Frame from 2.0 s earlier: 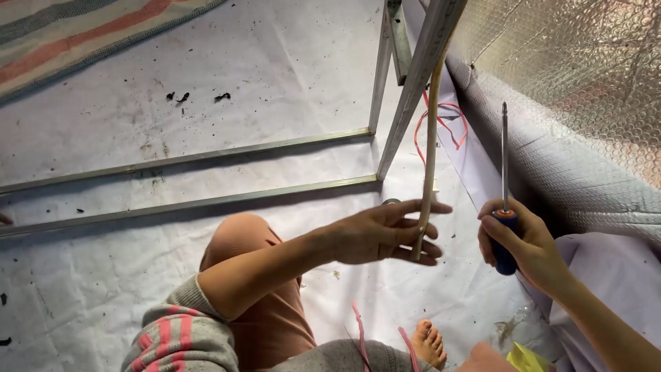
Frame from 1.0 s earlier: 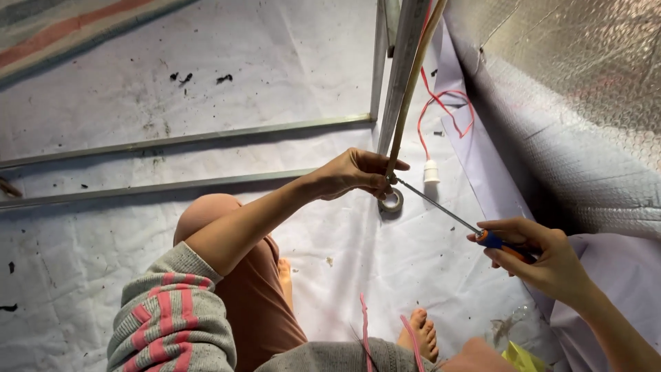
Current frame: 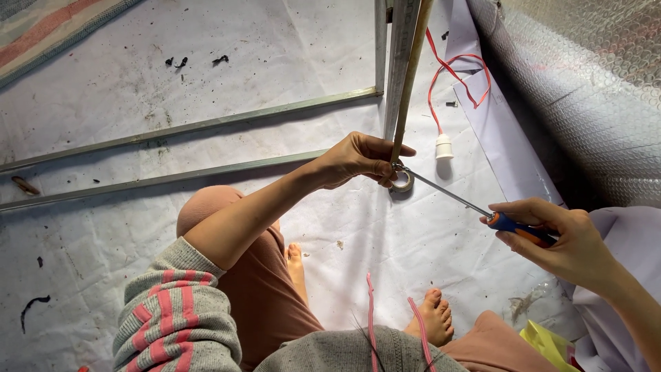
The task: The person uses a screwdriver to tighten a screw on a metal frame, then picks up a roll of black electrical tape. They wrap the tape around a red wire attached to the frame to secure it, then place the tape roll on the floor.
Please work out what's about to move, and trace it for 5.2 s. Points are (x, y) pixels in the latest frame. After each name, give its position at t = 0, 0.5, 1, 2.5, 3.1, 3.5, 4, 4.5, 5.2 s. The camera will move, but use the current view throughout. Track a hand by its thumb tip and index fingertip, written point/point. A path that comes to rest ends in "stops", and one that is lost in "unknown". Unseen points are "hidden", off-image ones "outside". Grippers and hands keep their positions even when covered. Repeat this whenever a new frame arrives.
blue and orange screwdriver: (485, 214) (482, 215) (483, 213) (472, 207) (470, 219) (452, 227) (466, 214) (467, 215) (456, 228)
beige cable with metal terminal: (410, 81) (410, 87) (411, 89) (409, 94) (409, 97) (407, 99) (406, 104) stops
left hand: (392, 171)/(411, 151) (390, 172)/(408, 155) (390, 173)/(409, 158) (390, 176)/(402, 161) (388, 177)/(399, 161) (384, 176)/(393, 164) (384, 192)/(397, 171) (383, 185)/(391, 169) (384, 187)/(388, 173)
right hand: (504, 243)/(494, 209) (508, 246)/(494, 209) (511, 243)/(498, 208) (519, 219)/(486, 199) (493, 239)/(472, 220) (473, 239)/(448, 232) (484, 222)/(487, 202) (504, 213)/(490, 199) (474, 252)/(459, 241)

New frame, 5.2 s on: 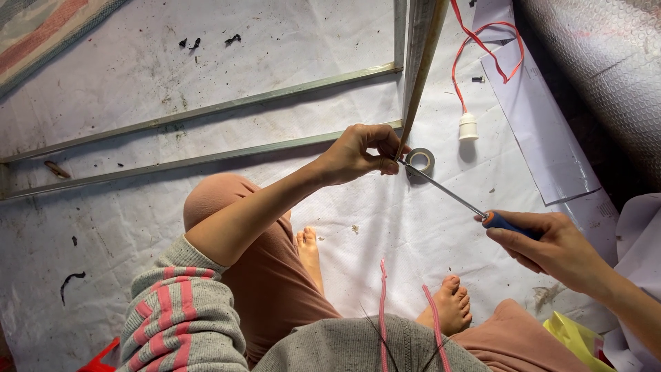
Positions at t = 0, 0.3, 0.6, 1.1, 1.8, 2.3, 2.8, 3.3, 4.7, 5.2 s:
blue and orange screwdriver: (478, 212) (474, 225) (479, 225) (487, 201) (482, 218) (484, 188) (482, 214) (494, 201) (494, 208) (505, 193)
left hand: (397, 170)/(401, 155) (398, 169)/(404, 156) (398, 168)/(405, 156) (397, 168)/(403, 152) (402, 166)/(408, 151) (398, 162)/(403, 145) (403, 160)/(406, 144) stops
right hand: (496, 238)/(481, 225) (498, 229)/(466, 250) (503, 242)/(471, 247) (512, 217)/(504, 187) (507, 229)/(465, 228) (525, 191)/(500, 176) (510, 226)/(477, 222) (517, 216)/(520, 187) (521, 226)/(495, 234) (544, 204)/(534, 182)

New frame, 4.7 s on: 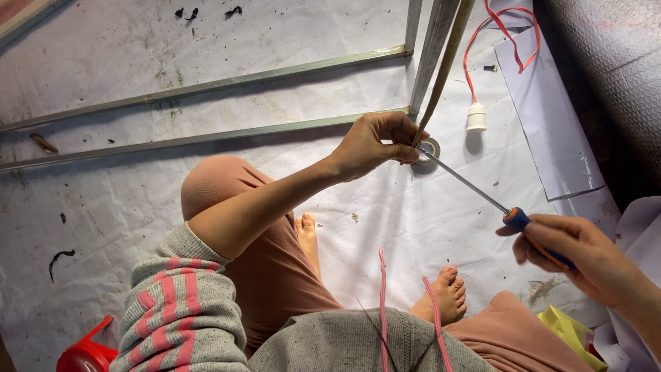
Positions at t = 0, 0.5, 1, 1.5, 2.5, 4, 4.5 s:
blue and orange screwdriver: (502, 209) (514, 194) (500, 209) (520, 199) (503, 202) (490, 207) (496, 205)
right hand: (529, 228)/(501, 234) (554, 208)/(547, 185) (532, 227)/(498, 234) (558, 196)/(553, 188) (537, 212)/(499, 206) (509, 247)/(496, 205) (509, 240)/(512, 222)

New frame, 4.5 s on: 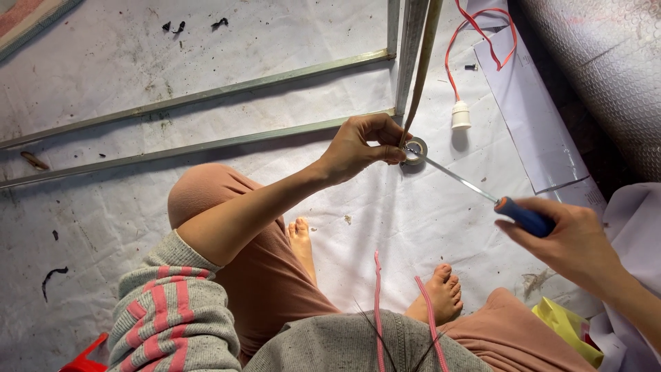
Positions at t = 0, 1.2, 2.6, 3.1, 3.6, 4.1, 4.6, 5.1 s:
blue and orange screwdriver: (489, 197) (484, 208) (489, 209) (502, 196) (557, 164) (488, 135) (500, 121) (506, 184)
beige cable with metal terminal: (421, 74) (423, 75) (430, 47) (424, 53) (435, 69) (455, 85) (453, 85) (441, 81)
left hand: (402, 158)/(407, 139) (401, 155)/(406, 136) (398, 161)/(403, 142) (399, 159)/(405, 142) (410, 174)/(426, 149) (433, 197)/(441, 173) (430, 194)/(441, 169) (411, 175)/(425, 154)
right hand: (503, 232)/(505, 214) (511, 238)/(488, 230) (513, 248)/(494, 207) (537, 208)/(523, 196) (526, 197)/(509, 199) (448, 184)/(445, 179) (449, 184)/(449, 176) (508, 199)/(466, 204)

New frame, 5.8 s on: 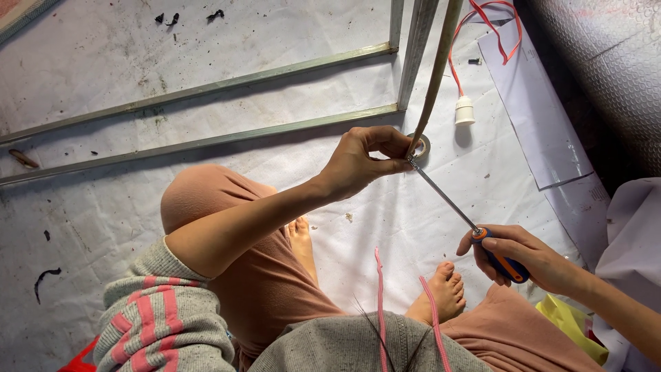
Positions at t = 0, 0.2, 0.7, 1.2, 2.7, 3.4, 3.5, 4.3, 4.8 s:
blue and orange screwdriver: (472, 226) (472, 222) (476, 223) (476, 220) (483, 206) (480, 204) (480, 201) (489, 198) (481, 190)
beige cable with metal terminal: (437, 79) (434, 77) (431, 69) (429, 70) (425, 66) (421, 62) (420, 59) (424, 62) (418, 63)
left hand: (408, 171)/(416, 150) (408, 168)/(416, 147) (402, 158)/(410, 142) (401, 157)/(408, 140) (396, 155)/(403, 137) (396, 154)/(402, 136) (395, 152)/(400, 134) (398, 157)/(405, 138) (394, 152)/(395, 135)
right hand: (488, 240)/(461, 255) (489, 238)/(462, 252) (498, 231)/(473, 259) (497, 228)/(472, 254) (503, 242)/(484, 209) (515, 215)/(482, 232) (513, 220)/(482, 227) (493, 225)/(502, 217) (512, 216)/(498, 181)

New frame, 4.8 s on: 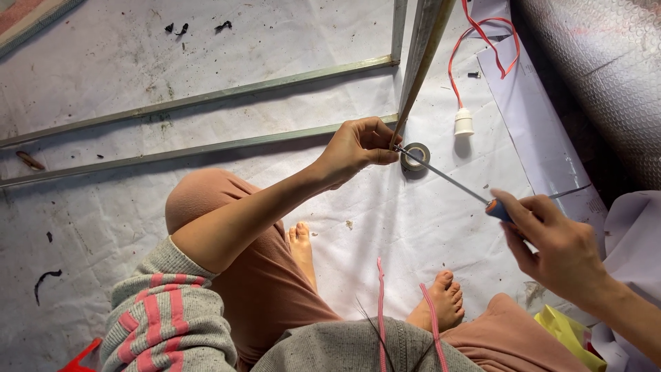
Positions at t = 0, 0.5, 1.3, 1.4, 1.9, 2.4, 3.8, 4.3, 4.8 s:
blue and orange screwdriver: (481, 199) (481, 216) (493, 189) (486, 202) (488, 189) (481, 223) (486, 198) (496, 197) (513, 167)
beige cable with metal terminal: (421, 74) (421, 77) (422, 77) (423, 76) (422, 71) (426, 72) (432, 78) (435, 81) (463, 103)
left hand: (396, 160)/(397, 143) (397, 160)/(400, 143) (400, 159)/(404, 142) (401, 160)/(405, 143) (397, 160)/(401, 142) (399, 164)/(405, 146) (403, 169)/(410, 153) (409, 173)/(416, 158) (438, 207)/(446, 189)
right hand: (511, 225)/(498, 190) (507, 228)/(474, 244) (522, 208)/(517, 195) (497, 233)/(487, 226) (519, 200)/(510, 181) (505, 240)/(464, 239) (505, 222)/(504, 202) (509, 227)/(496, 227) (457, 209)/(458, 188)

